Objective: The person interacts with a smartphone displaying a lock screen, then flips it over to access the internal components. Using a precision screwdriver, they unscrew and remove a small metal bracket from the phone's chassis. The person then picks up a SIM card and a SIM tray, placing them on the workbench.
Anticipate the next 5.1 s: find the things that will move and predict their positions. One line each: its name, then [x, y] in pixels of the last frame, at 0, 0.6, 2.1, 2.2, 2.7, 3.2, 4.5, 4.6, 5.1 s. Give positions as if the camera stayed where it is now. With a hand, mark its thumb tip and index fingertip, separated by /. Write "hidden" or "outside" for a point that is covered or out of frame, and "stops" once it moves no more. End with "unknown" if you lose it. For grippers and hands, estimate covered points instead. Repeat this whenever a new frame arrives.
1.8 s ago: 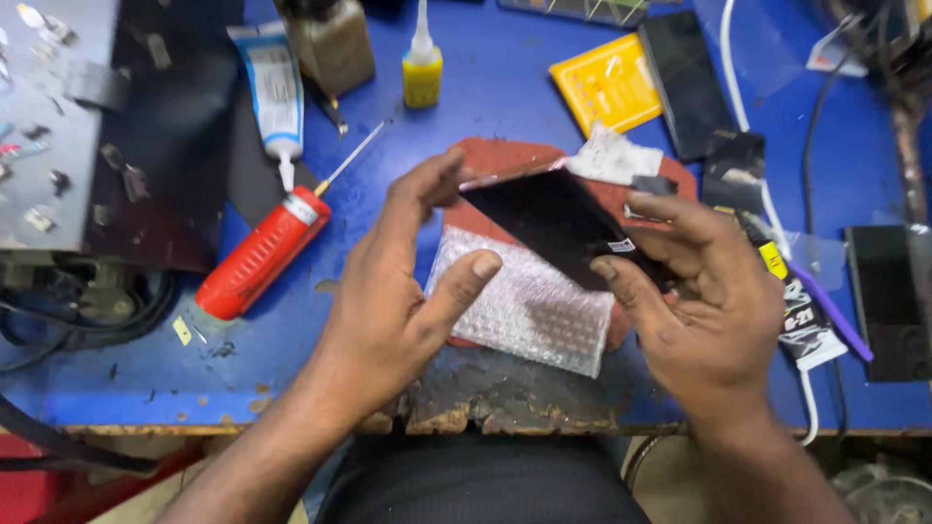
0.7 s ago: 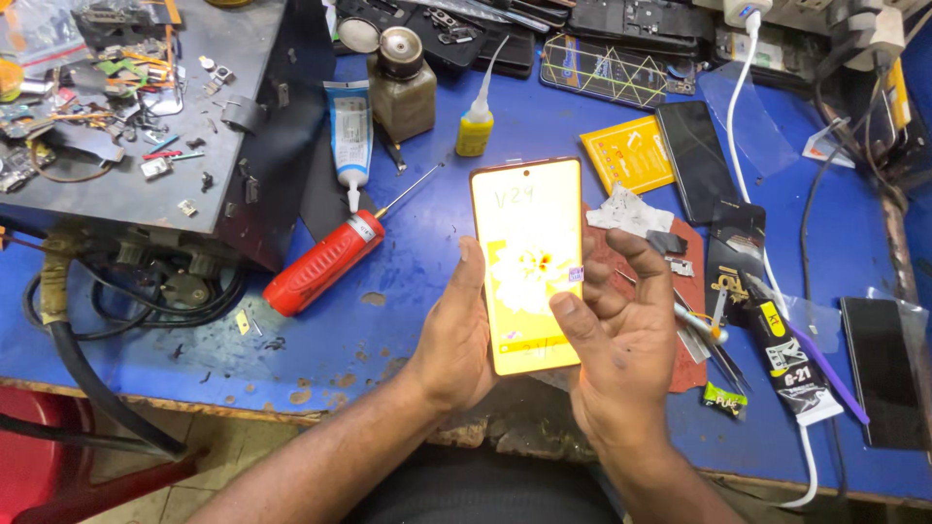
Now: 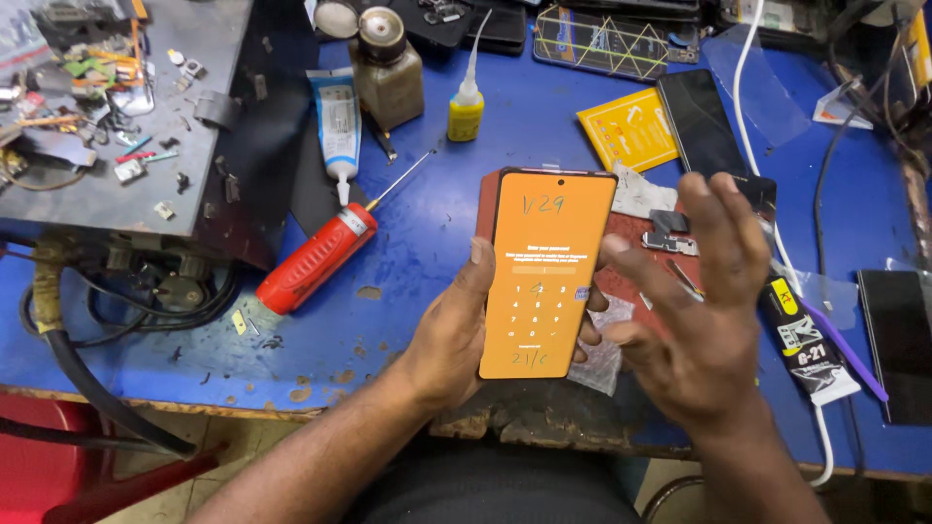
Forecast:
smartphone with open back: [543, 274] [578, 148] [546, 171] [547, 173] [546, 170] stops
left hand: [473, 240]/[580, 254] [510, 103]/[617, 138] [476, 131]/[586, 158] [475, 139]/[577, 156] [472, 131]/[582, 153] [468, 137]/[575, 159] [471, 131]/[575, 154] stops
right hand: [613, 325]/[610, 246] [752, 163]/[756, 147] [551, 261]/[540, 223] [543, 268]/[531, 230] [571, 266]/[550, 236] [573, 260]/[554, 232] [585, 248]/[561, 222] [585, 245]/[574, 217] [547, 267]/[528, 236]

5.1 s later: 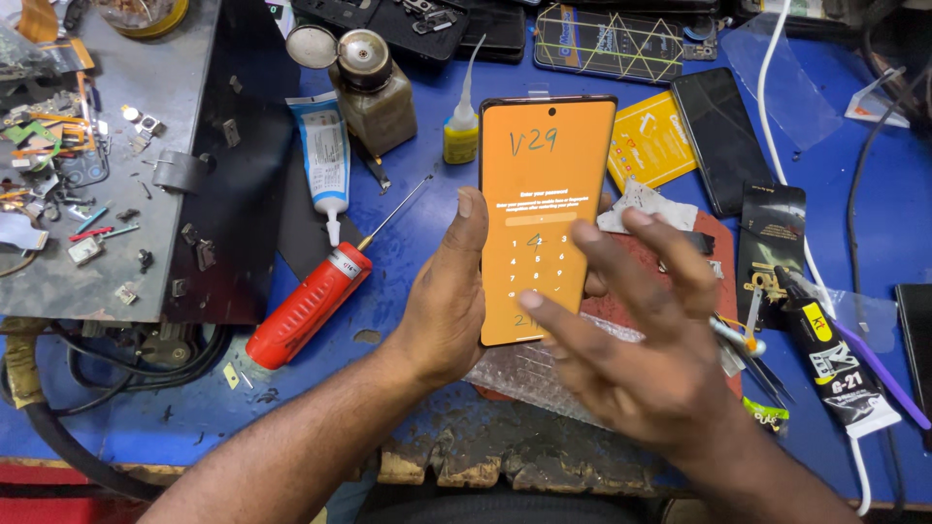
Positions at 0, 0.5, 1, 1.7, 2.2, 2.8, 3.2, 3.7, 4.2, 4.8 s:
smartphone with open back: [542, 221] [544, 223] [543, 224] [546, 223] [540, 221] [540, 220] [545, 222] [536, 219] [537, 223] [565, 263]
left hand: [454, 194]/[578, 198] [460, 191]/[586, 203] [462, 203]/[564, 213] [460, 199]/[577, 203] [455, 194]/[575, 200] [455, 192]/[577, 198] [464, 197]/[561, 204] [449, 190]/[575, 199] [458, 190]/[578, 202] [501, 227]/[573, 233]
right hand: [552, 326]/[528, 301] [584, 301]/[574, 264] [560, 318]/[536, 288] [586, 312]/[558, 288] [605, 296]/[587, 276] [566, 331]/[532, 304] [570, 311]/[538, 280] [601, 315]/[567, 292] [633, 295]/[621, 272] [593, 295]/[632, 206]

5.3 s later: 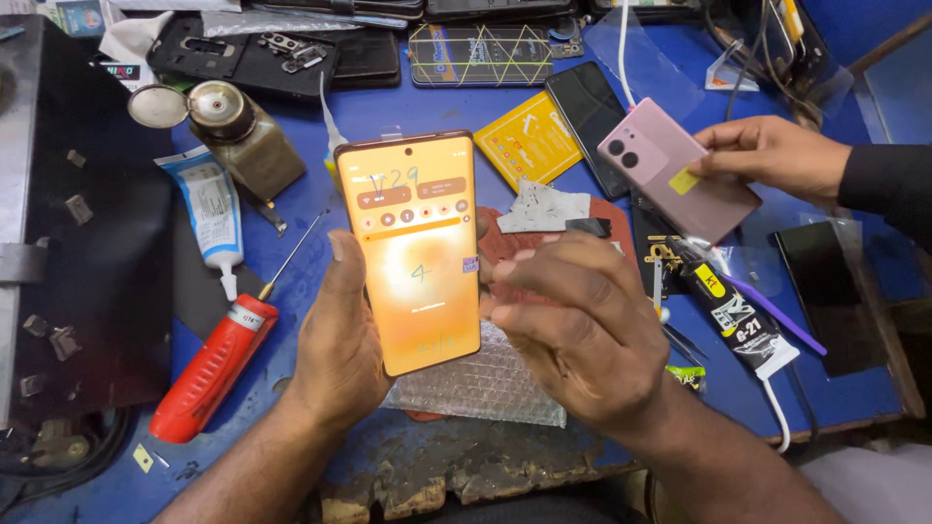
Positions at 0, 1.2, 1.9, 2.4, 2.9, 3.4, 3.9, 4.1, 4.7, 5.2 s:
smartphone with open back: [418, 253] [420, 250] [478, 268] [468, 331] [459, 338] [499, 287] [455, 344] [456, 343] [482, 340] [474, 340]
left hand: [325, 235]/[452, 213] [325, 229]/[459, 220] [402, 255]/[476, 223] [343, 314]/[366, 290] [303, 298]/[366, 273] [169, 253]/[189, 235] [281, 369]/[288, 353] [359, 360]/[353, 343] [498, 392]/[508, 330] [496, 394]/[501, 328]
right hand: [485, 306]/[507, 306] [535, 259]/[549, 222] [504, 327]/[499, 283] [512, 360]/[512, 310] [515, 372]/[506, 317] [543, 345]/[546, 294] [505, 393]/[484, 351] [509, 403]/[495, 366] [663, 327]/[672, 315] [624, 247]/[621, 209]

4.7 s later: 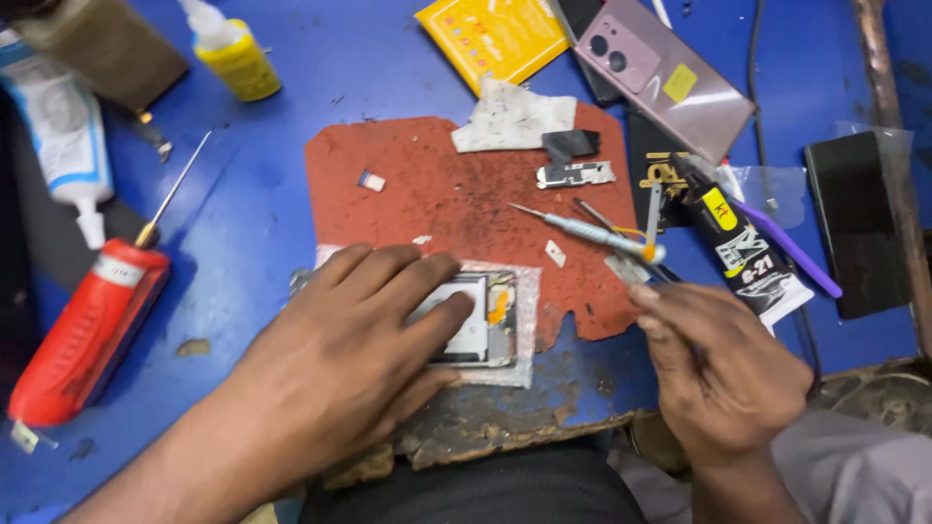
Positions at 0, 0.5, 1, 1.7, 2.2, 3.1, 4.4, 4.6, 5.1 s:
smartphone with open back: [430, 317] [418, 319] [381, 335] [385, 345] [392, 340] stops
small metal bracket with black tape: [574, 170] [583, 159] [504, 356] [493, 328] [492, 325] [506, 330] [493, 318] stops
left hand: [447, 379]/[461, 306] [445, 384]/[451, 305] [506, 378]/[496, 296] [463, 393]/[487, 331] [473, 390]/[493, 348] [487, 412]/[502, 373] [479, 397]/[475, 376] [482, 414]/[494, 353] [478, 415]/[493, 351]
right hand: [646, 296]/[658, 285] [609, 188]/[612, 138] [534, 354]/[528, 315] [505, 319]/[492, 296] [503, 317]/[486, 295] [502, 313]/[493, 292] [513, 311]/[522, 282] [506, 312]/[514, 282] [552, 326]/[529, 301]

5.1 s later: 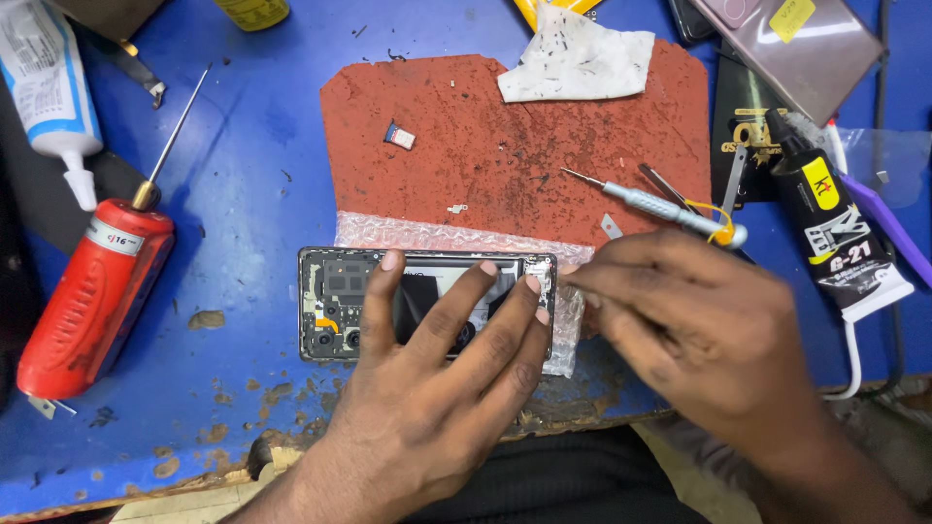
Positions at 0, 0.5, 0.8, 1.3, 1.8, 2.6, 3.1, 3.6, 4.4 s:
left hand: [509, 387]/[532, 321] [510, 389]/[532, 324] [507, 393]/[528, 333] [506, 390]/[523, 338] [498, 395]/[514, 341] [495, 367]/[496, 335] [487, 350]/[506, 312] [476, 362]/[494, 319] [474, 362]/[491, 326]
right hand: [603, 300]/[581, 269] [569, 309]/[553, 271] [572, 305]/[556, 269] [571, 314]/[540, 273] [564, 326]/[541, 296] [568, 341]/[537, 306] [550, 350]/[544, 311] [549, 364]/[542, 346] [548, 365]/[535, 342]

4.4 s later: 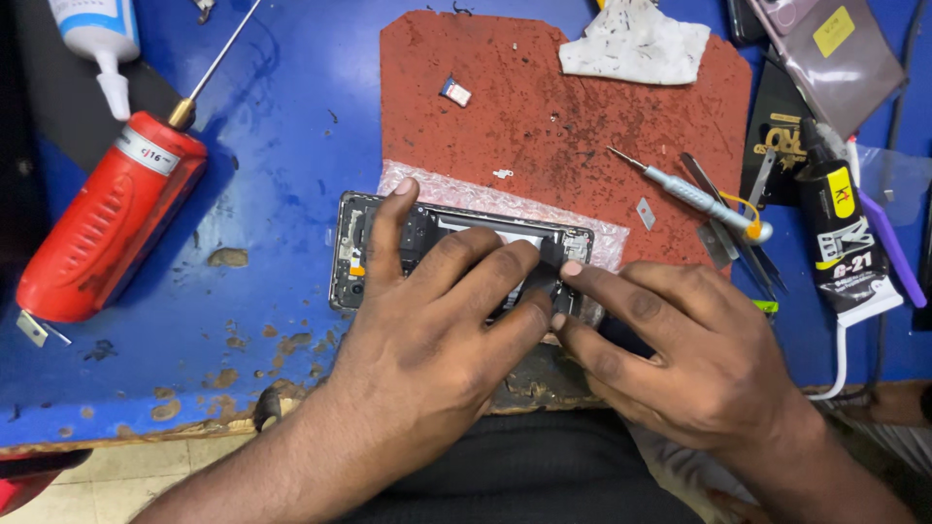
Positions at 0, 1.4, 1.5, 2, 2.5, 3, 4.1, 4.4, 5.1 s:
smartphone with open back: [460, 263] [488, 269] [488, 268] [487, 262] [483, 269] [480, 277] [462, 237] [440, 228] [449, 238]
light blue precision screwdriver: [698, 198] [865, 194] [878, 215] [766, 260] [817, 199] [747, 120] outside hidden hidden
small metal bracket with black tape: [571, 277] [599, 270] [602, 267] [606, 251] hidden hidden hidden hidden hidden
left hand: [510, 338]/[533, 303] [563, 350]/[589, 297] [561, 350]/[586, 296] [561, 348]/[585, 291] [551, 370]/[587, 298] [559, 361]/[589, 304] [541, 339]/[548, 311] [529, 326]/[574, 283] [538, 341]/[599, 288]
right hand: [579, 348]/[572, 323] [829, 201]/[879, 201] [842, 215]/[892, 214] [726, 242]/[826, 228] [765, 184]/[907, 146] [700, 129]/[820, 86] [494, 41]/outside unknown

